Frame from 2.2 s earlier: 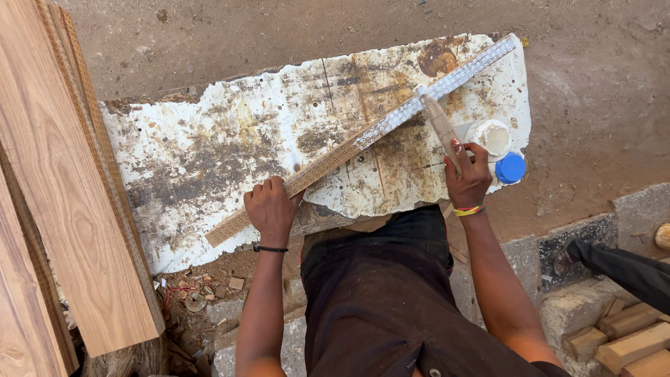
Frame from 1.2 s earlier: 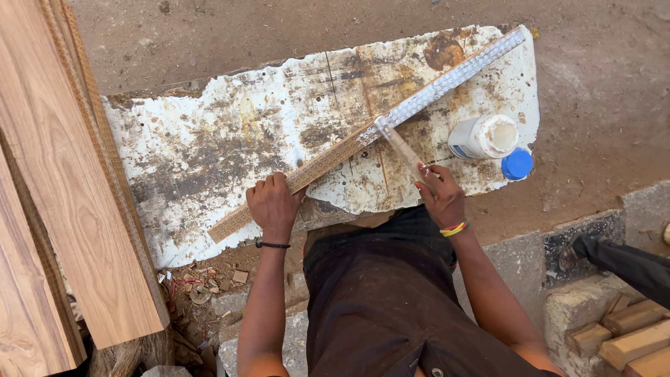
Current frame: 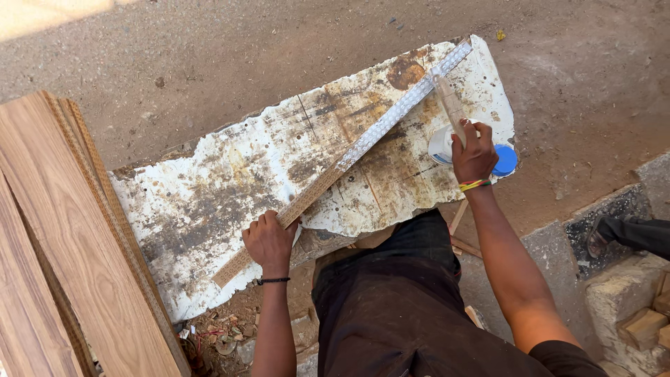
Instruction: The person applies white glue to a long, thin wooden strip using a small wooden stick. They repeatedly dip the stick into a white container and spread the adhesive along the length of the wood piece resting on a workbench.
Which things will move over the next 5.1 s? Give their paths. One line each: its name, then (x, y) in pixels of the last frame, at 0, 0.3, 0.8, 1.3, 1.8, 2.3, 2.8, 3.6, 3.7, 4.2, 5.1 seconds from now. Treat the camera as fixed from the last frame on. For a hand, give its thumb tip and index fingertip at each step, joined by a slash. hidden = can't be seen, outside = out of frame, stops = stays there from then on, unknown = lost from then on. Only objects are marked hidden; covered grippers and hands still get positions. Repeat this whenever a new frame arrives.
small wooden glue stick: (451, 108) (406, 147) (418, 134) (375, 176) (377, 163) (412, 106) (363, 190) (378, 159) (359, 197) (372, 204) (394, 192)
right hand: (452, 137)/(461, 121) (412, 174)/(420, 160) (425, 161)/(431, 148) (395, 203)/(395, 186) (395, 190)/(396, 174) (426, 134)/(431, 117) (381, 214)/(383, 198) (388, 188)/(395, 172) (376, 220)/(382, 205) (387, 231)/(392, 217) (414, 205)/(409, 213)

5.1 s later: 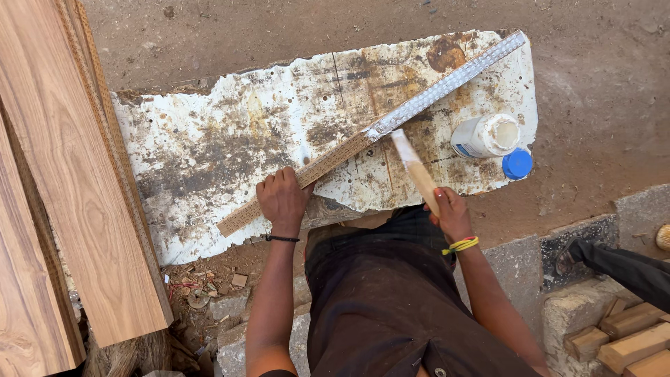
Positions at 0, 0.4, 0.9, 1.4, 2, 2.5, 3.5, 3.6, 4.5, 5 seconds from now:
long wooden strip: (373, 133) (374, 134) (372, 131) (379, 135) (439, 104) (440, 98) (434, 95) stops
small wooden glue stick: (418, 173) (432, 156) (555, 171) (531, 123) (532, 132) (556, 146) (537, 173) (535, 173) (523, 173) (529, 166)
left hand: (314, 185)/(290, 184) (316, 183)/(291, 183) (319, 182)/(292, 182) (334, 184)/(311, 181) (390, 159)/(372, 159) (398, 150)/(377, 148) (389, 150)/(370, 150) stops
right hand: (436, 188)/(428, 196) (444, 185)/(447, 181) (561, 200)/(572, 190) (539, 136)/(538, 137) (544, 135)/(542, 133) (568, 154)/(568, 150) (554, 195)/(557, 188) (550, 197)/(556, 190) (529, 196)/(534, 190) (529, 191)/(535, 183)

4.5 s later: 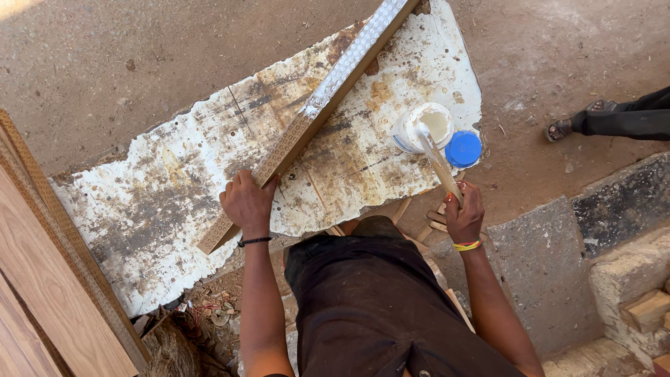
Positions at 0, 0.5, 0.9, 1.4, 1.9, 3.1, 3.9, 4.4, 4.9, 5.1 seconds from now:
long wooden strip: (314, 108) (314, 106) (313, 101) (322, 104) (313, 108) (303, 106) (297, 110) (292, 110) stops
small wooden glue stick: (441, 167) (447, 156) (440, 163) (354, 147) (331, 143) (304, 181) (311, 174) (318, 185) (311, 189) (308, 192)
left hand: (278, 178)/(252, 186) (279, 177)/(254, 185) (278, 177)/(252, 183) (283, 180)/(258, 180) (273, 188)/(250, 183) (264, 198)/(241, 196) (251, 224)/(233, 209) stops
right hand: (452, 193)/(457, 184) (451, 187)/(458, 175) (446, 188)/(453, 179) (374, 176)/(372, 157) (360, 169)/(348, 153) (328, 214)/(314, 194) (324, 199)/(331, 191) (334, 204)/(335, 212) (325, 210)/(335, 225) (326, 209)/(339, 225)

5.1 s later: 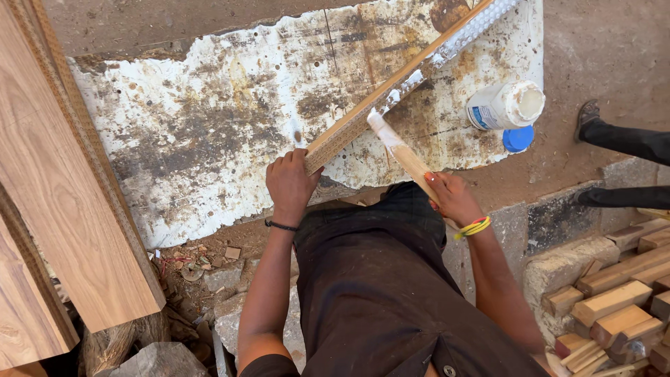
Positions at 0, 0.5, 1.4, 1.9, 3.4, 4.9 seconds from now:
small wooden glue stick: (403, 154) (420, 141) (419, 106) (408, 118) (423, 139) (448, 120)
right hand: (429, 174)/(429, 192) (450, 145)/(462, 165) (448, 115)/(453, 101) (430, 126)/(447, 123) (431, 163)/(423, 148) (434, 145)/(448, 140)

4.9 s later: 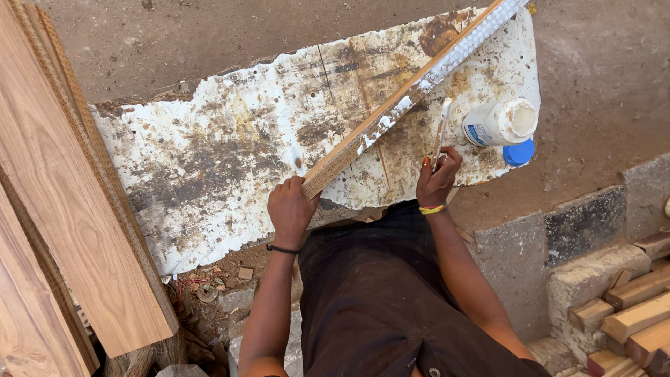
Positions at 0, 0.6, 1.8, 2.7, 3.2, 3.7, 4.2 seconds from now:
long wooden strip: (419, 86) (421, 82) (419, 85) (417, 88) (415, 86) (407, 93) (426, 85)
small wooden glue stick: (440, 134) (430, 165) (461, 88) (388, 166) (433, 102) (364, 165) (424, 148)
right hand: (428, 159)/(441, 154) (416, 185)/(427, 179) (473, 115)/(475, 97) (395, 182)/(393, 166) (447, 128)/(450, 112) (386, 188)/(384, 174) (427, 160)/(419, 144)

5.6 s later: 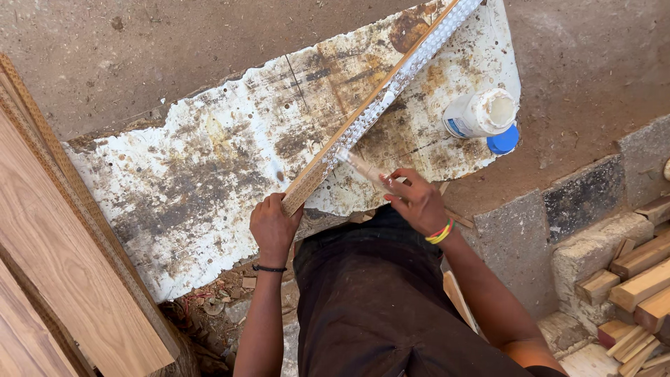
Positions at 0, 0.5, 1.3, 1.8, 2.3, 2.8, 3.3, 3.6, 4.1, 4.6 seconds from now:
long wooden strip: (389, 89) (388, 91) (397, 79) (399, 83) (396, 80) (391, 77) (395, 77) (401, 71) (408, 73) (398, 73)
small wooden glue stick: (367, 171) (415, 108) (414, 102) (373, 159) (414, 103) (387, 135) (396, 90) (415, 73) (362, 162) (406, 100)
right hand: (386, 197)/(383, 176) (428, 131)/(428, 111) (425, 131)/(426, 116) (389, 183)/(389, 167) (428, 133)/(430, 117) (402, 165)/(404, 146) (411, 117)/(412, 101) (422, 105)/(427, 86) (379, 191)/(378, 171) (413, 130)/(420, 111)

